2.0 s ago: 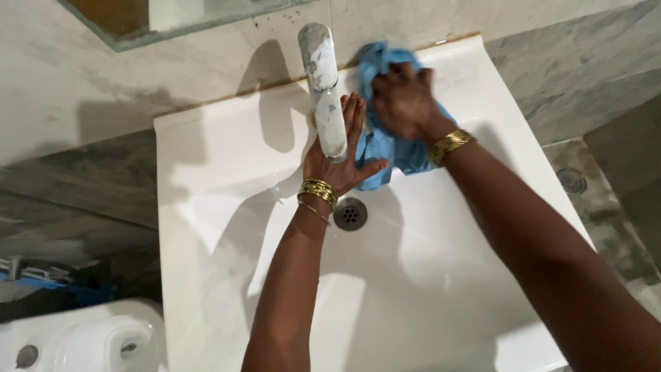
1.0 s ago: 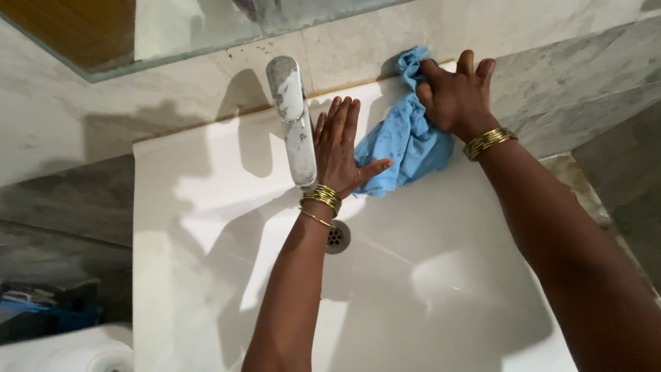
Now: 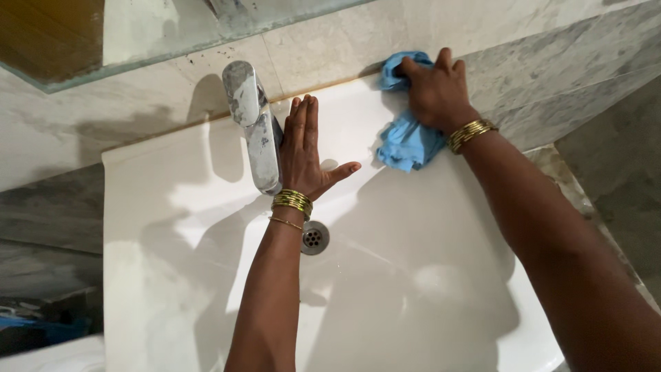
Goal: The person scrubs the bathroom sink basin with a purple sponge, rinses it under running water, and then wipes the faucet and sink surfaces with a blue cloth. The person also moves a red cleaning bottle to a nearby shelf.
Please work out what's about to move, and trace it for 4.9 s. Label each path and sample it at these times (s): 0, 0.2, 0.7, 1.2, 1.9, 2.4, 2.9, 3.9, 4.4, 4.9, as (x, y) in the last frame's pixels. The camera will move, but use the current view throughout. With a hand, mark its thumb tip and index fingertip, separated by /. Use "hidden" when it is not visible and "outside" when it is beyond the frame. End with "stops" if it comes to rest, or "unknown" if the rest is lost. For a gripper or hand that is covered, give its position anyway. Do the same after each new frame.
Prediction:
blue cloth: (413, 116) (423, 111) (378, 114) (415, 110) (384, 132) (419, 147) (403, 125) (267, 178) (282, 165) (244, 171)
left hand: (364, 168)/(312, 98) (366, 168)/(312, 98) (364, 168)/(310, 98) (365, 171)/(312, 102) (356, 160)/(311, 106) (359, 161)/(307, 105) (349, 162)/(326, 125) (228, 221)/(206, 191) (218, 219)/(179, 179) (217, 213)/(164, 171)
right hand: (415, 88)/(402, 72) (423, 74)/(422, 50) (340, 108)/(323, 87) (395, 74)/(423, 65) (387, 123)/(388, 103) (419, 115)/(441, 137) (356, 109)/(369, 100) (233, 185)/(245, 160) (232, 141)/(266, 112) (203, 176)/(198, 140)

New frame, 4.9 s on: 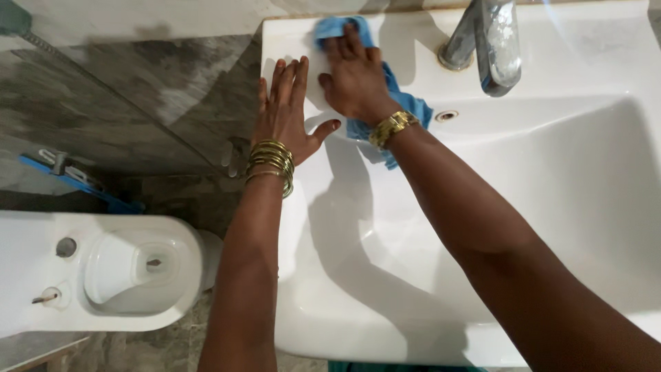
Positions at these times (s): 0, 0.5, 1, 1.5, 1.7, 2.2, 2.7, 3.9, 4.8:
blue cloth: (372, 88) (371, 87) (371, 86) (338, 81) (356, 89) (387, 92) (401, 98) (364, 96) (369, 100)
left hand: (339, 126)/(300, 58) (341, 123)/(297, 56) (341, 121)/(294, 53) (329, 113)/(288, 60) (330, 113)/(288, 59) (336, 110)/(291, 55) (337, 108)/(293, 55) (319, 105)/(285, 50) (323, 98)/(289, 50)

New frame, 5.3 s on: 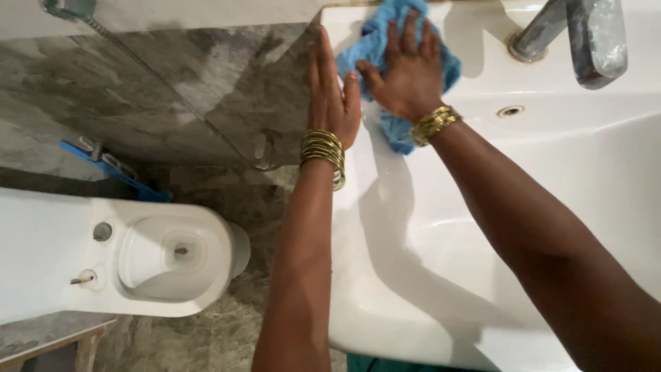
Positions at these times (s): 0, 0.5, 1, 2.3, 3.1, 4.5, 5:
blue cloth: (401, 67) (361, 61) (418, 64) (455, 77) (412, 69) (328, 107) (333, 174)
left hand: (353, 72)/(321, 31) (347, 69)/(305, 31) (353, 68)/(311, 32) (365, 76)/(319, 39) (344, 59)/(316, 27) (303, 114)/(294, 92) (317, 178)/(300, 162)
right hand: (360, 67)/(390, 22) (310, 49)/(306, 9) (404, 47)/(423, 9) (432, 51)/(491, 20) (382, 56)/(402, 22) (308, 123)/(296, 97) (333, 202)/(313, 171)

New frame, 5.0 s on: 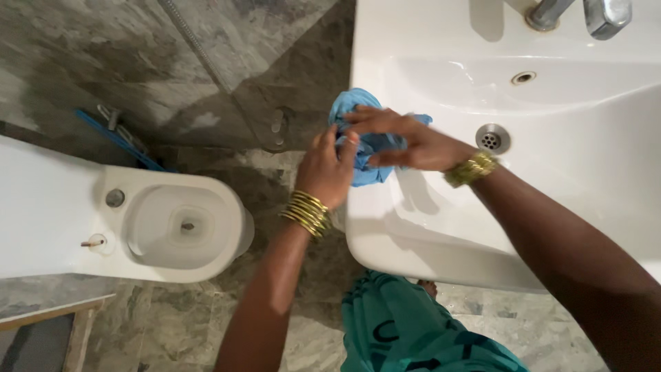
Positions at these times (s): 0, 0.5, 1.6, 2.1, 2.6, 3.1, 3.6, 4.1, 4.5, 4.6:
blue cloth: (370, 136) (372, 106) (365, 152) (359, 129) (363, 166) (360, 180) (353, 94) (341, 150) (366, 108) (369, 97)
left hand: (353, 140)/(333, 127) (377, 96)/(345, 78) (356, 169)/(333, 161) (360, 132)/(342, 129) (356, 193)/(330, 190) (368, 215)/(327, 187) (338, 122)/(321, 114) (319, 167)/(334, 165) (338, 108)/(348, 96) (339, 97)/(351, 87)
right hand: (371, 161)/(353, 130) (375, 90)/(370, 86) (368, 173)/(351, 153) (370, 137)/(348, 115) (360, 190)/(343, 166) (347, 214)/(328, 178) (325, 113)/(323, 88) (329, 160)/(328, 152) (335, 79)/(345, 80) (333, 66)/(344, 67)

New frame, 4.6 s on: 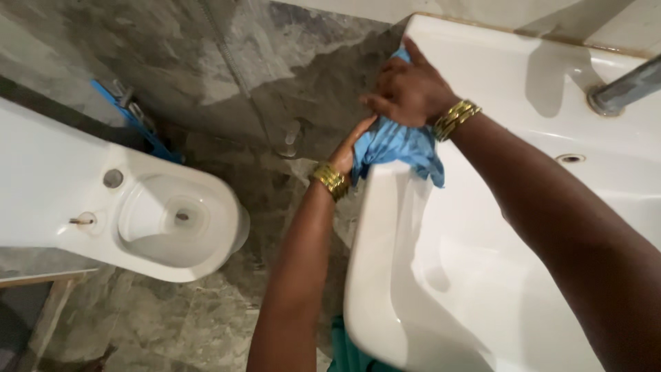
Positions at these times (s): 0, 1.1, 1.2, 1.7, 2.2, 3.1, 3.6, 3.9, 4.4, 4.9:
blue cloth: (398, 132) (404, 114) (400, 122) (362, 162) (355, 196) (335, 254) (355, 255) (363, 242) (375, 264) (405, 295)
left hand: (366, 124)/(380, 116) (374, 111)/(389, 106) (368, 125)/(383, 118) (340, 171)/(357, 169) (341, 215)/(336, 209) (344, 289)/(306, 268) (294, 281)/(319, 244) (316, 270)/(316, 246) (367, 318)/(326, 281) (393, 334)/(374, 301)
right hand: (369, 98)/(379, 100) (382, 77)/(384, 69) (376, 88)/(377, 79) (350, 157)/(351, 148) (337, 196)/(337, 182) (320, 278)/(304, 238) (340, 301)/(318, 245) (352, 279)/(330, 240) (381, 302)/(371, 272) (432, 327)/(424, 316)

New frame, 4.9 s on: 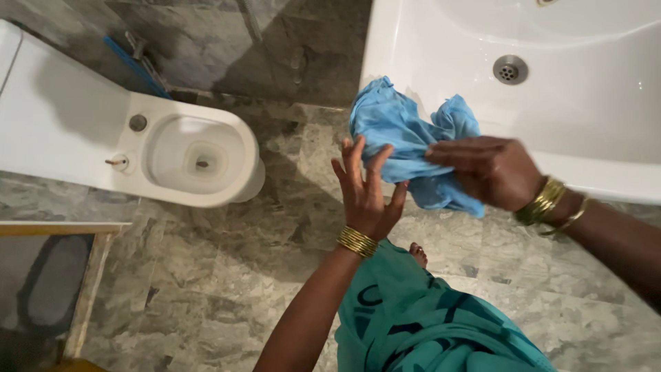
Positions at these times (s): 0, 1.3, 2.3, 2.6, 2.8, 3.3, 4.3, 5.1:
blue cloth: (415, 143) (393, 105) (456, 128) (487, 143) (488, 141) (449, 127) (595, 142) (657, 170)
left hand: (407, 179)/(388, 146) (376, 117)/(354, 85) (422, 151)/(396, 91) (426, 159)/(390, 92) (431, 164)/(386, 92) (417, 155)/(393, 91) (492, 188)/(493, 90) (576, 214)/(634, 122)
right hand: (441, 167)/(433, 155) (374, 164)/(358, 149) (433, 155)/(422, 114) (475, 175)/(473, 123) (471, 169)/(468, 121) (439, 152)/(425, 109) (544, 160)/(558, 122) (622, 188)/(633, 151)

